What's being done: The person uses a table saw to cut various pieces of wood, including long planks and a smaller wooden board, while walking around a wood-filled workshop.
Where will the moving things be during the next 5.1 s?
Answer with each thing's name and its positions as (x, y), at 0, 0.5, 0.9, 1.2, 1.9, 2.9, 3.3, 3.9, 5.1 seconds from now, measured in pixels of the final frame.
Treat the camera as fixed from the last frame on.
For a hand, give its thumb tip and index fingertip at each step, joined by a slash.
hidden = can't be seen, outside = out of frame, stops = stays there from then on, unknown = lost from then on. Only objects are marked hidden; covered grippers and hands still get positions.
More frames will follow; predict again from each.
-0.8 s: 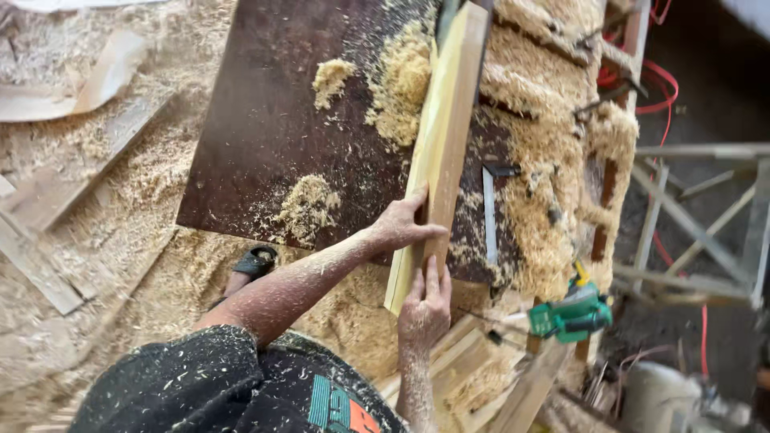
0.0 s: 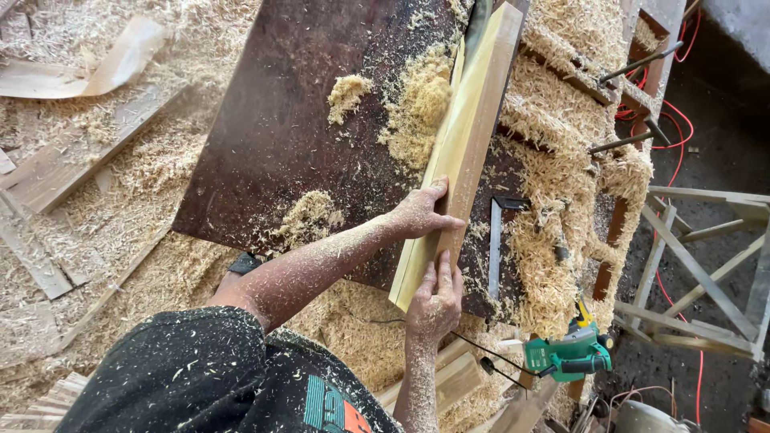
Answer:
long pale wooden plank: (460, 154) (469, 129) (472, 125) (474, 129) (467, 117) (471, 78) (482, 94) (479, 86) (488, 63)
left hand: (463, 226)/(441, 175) (470, 199)/(454, 165) (478, 184)/(465, 163) (422, 276)/(438, 234) (426, 259)/(431, 218) (438, 216)/(441, 181) (438, 177)/(454, 148) (466, 174)/(453, 114) (287, 73)/(257, 98)
right hand: (434, 265)/(447, 252) (444, 237)/(456, 226) (451, 223)/(463, 212) (453, 224)/(464, 216) (450, 206)/(461, 194) (464, 161)/(474, 150) (478, 137)/(487, 127) (485, 106)/(494, 96) (500, 65)/(508, 55)

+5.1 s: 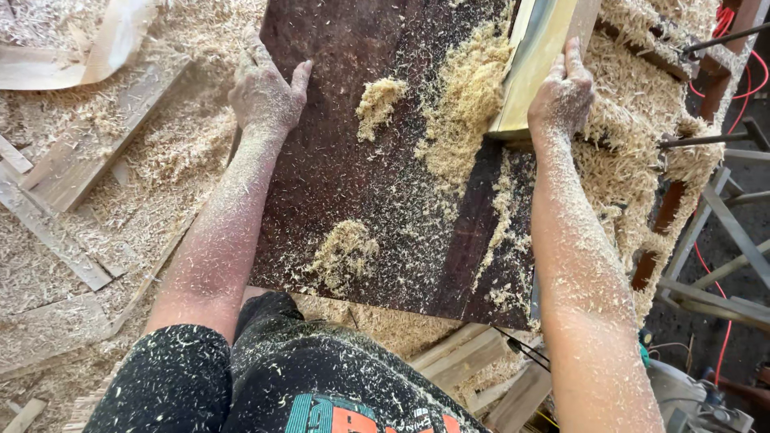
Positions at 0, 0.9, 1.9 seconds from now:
long pale wooden plank: (550, 54) (556, 11) outside
left hand: (309, 66)/(275, 95) (320, 60)/(255, 27) (348, 19)/(289, 6)
right hand: (566, 59)/(576, 44) outside outside

